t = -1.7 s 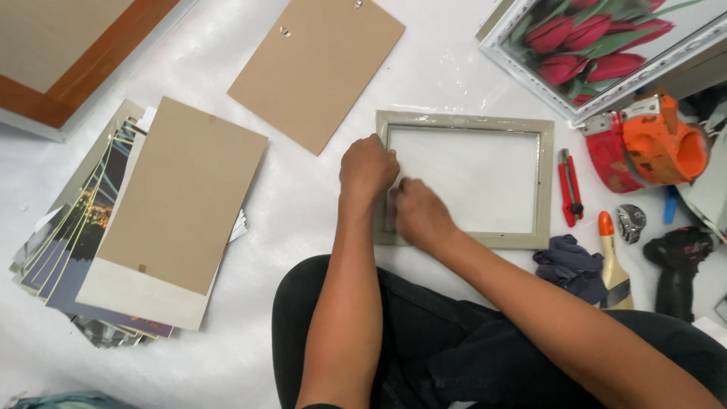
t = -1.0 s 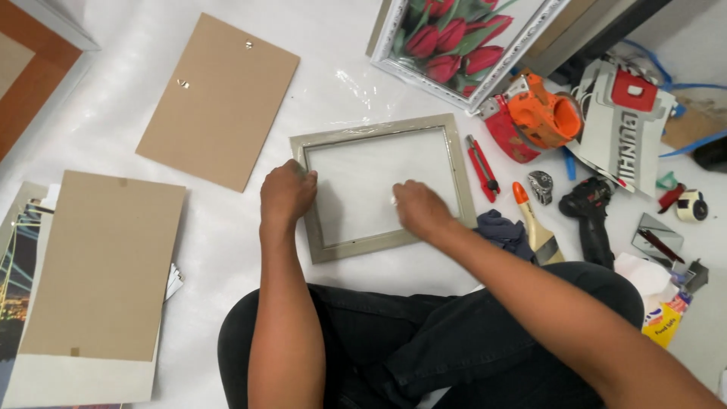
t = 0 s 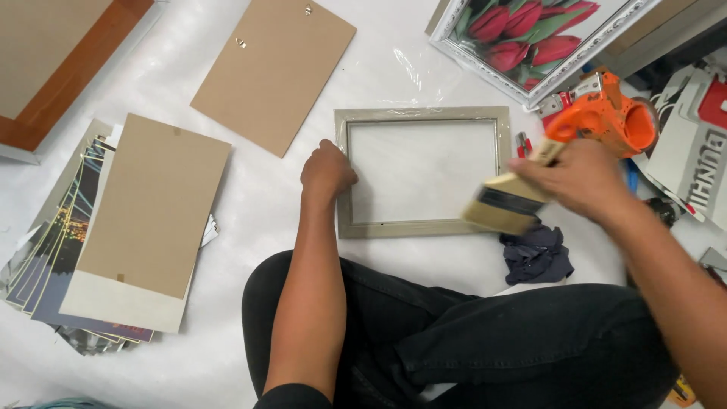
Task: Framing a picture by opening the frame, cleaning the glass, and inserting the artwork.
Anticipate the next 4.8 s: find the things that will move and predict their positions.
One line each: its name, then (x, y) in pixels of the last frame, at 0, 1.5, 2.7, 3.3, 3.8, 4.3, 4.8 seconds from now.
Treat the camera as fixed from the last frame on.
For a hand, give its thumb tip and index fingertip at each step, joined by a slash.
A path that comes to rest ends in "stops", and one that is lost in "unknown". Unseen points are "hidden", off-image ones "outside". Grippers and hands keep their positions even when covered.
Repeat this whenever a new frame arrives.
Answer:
crumpled white tissue: (565, 187) (565, 187) (565, 187) (565, 187) (559, 188) (414, 192) (367, 153)
paintbrush with orange-tipped handle: (520, 187) (381, 142) (506, 175) (613, 254) (605, 256) stops
left hand: (349, 179)/(333, 160) (358, 180)/(339, 167) (360, 177)/(338, 160) (365, 173)/(344, 162) (359, 179)/(338, 163) (348, 173)/(339, 167) (343, 179)/(342, 179)
right hand: (516, 163)/(544, 181) (377, 144)/(384, 135) (510, 177)/(508, 166) (594, 251)/(608, 248) (570, 195)/(566, 186) (423, 206)/(418, 202) (374, 162)/(371, 162)

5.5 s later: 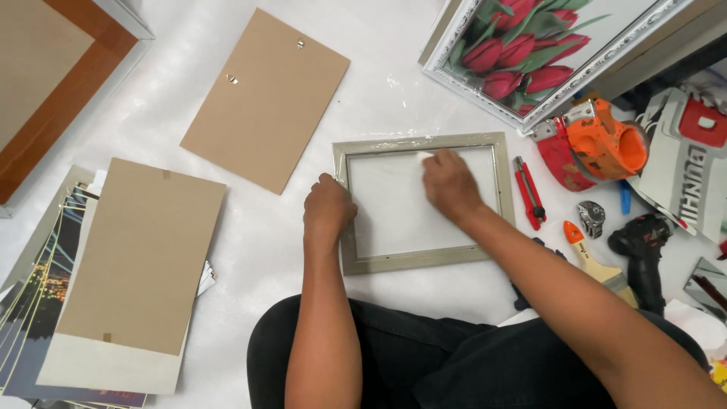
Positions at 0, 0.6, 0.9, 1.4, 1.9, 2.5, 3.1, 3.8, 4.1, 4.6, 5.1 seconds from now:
crumpled white tissue: (425, 157) (482, 222) (517, 226) (570, 232) (570, 232) (570, 232) (570, 232) (570, 232) (570, 232) (553, 244) (547, 244)
clear plastic film: (418, 195) (418, 195) (418, 195) (418, 195) (419, 197) (419, 194) (438, 200) (484, 187) (481, 186) (460, 198) (462, 192)
left hand: (351, 213)/(331, 194) (354, 210)/(332, 191) (357, 210)/(334, 193) (366, 203)/(337, 193) (362, 200)/(336, 193) (364, 202)/(335, 195) (369, 207)/(337, 183) (537, 303)/(540, 273) (575, 313)/(564, 276) (561, 242)/(553, 241) (456, 210)/(458, 211)
right hand: (429, 169)/(429, 169) (496, 232)/(492, 234) (573, 229)/(579, 201) (456, 255)/(448, 234) (455, 241)/(449, 223) (458, 235)/(455, 217) (518, 182)/(519, 170) (535, 185)/(523, 188) (532, 183)/(516, 188) (528, 177)/(519, 178) (548, 167)/(534, 169)

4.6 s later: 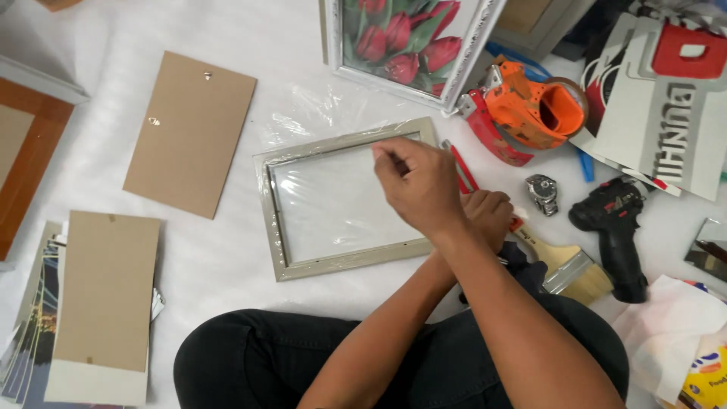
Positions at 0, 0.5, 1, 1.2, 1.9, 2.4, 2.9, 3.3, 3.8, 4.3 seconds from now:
crumpled white tissue: (518, 212) (510, 211) (502, 209) stops
clear plastic film: (344, 186) (346, 180) (350, 174) (355, 176) (356, 155) (358, 176) (347, 196) (340, 175) (329, 180) (329, 180)
left hand: (514, 210)/(509, 210) (394, 192)/(398, 193) (409, 180)/(419, 172) (381, 142)/(391, 120) (325, 88)/(322, 83) (342, 220)/(346, 208) (304, 192)/(308, 192) (273, 60)/(281, 63) (242, 137)/(200, 92) (163, 283)/(100, 281)
right hand: (378, 156)/(373, 159) (400, 140)/(389, 145) (392, 143)/(386, 145) (391, 143)/(381, 145) (375, 159)/(372, 167) (376, 199)/(347, 167) (383, 186)/(383, 136) (366, 178)/(372, 131) (348, 187)/(347, 147) (342, 193)/(335, 161)

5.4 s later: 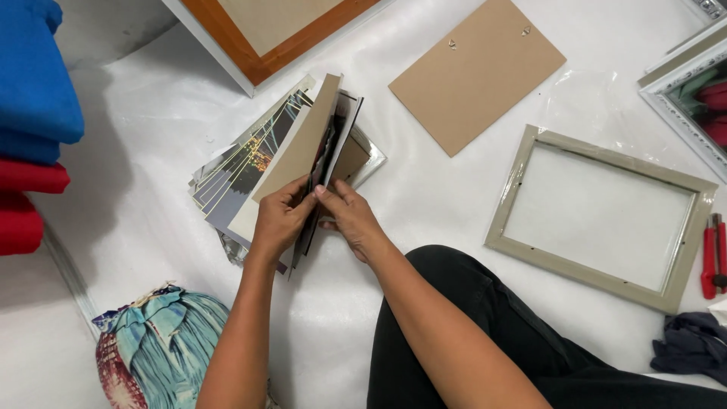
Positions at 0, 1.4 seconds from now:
bunch of cardboard sheets and prints: (304, 170) (322, 183)
left hand: (318, 193)/(316, 182) (337, 229)/(330, 205)
right hand: (312, 183)/(335, 181) (345, 209)/(339, 225)

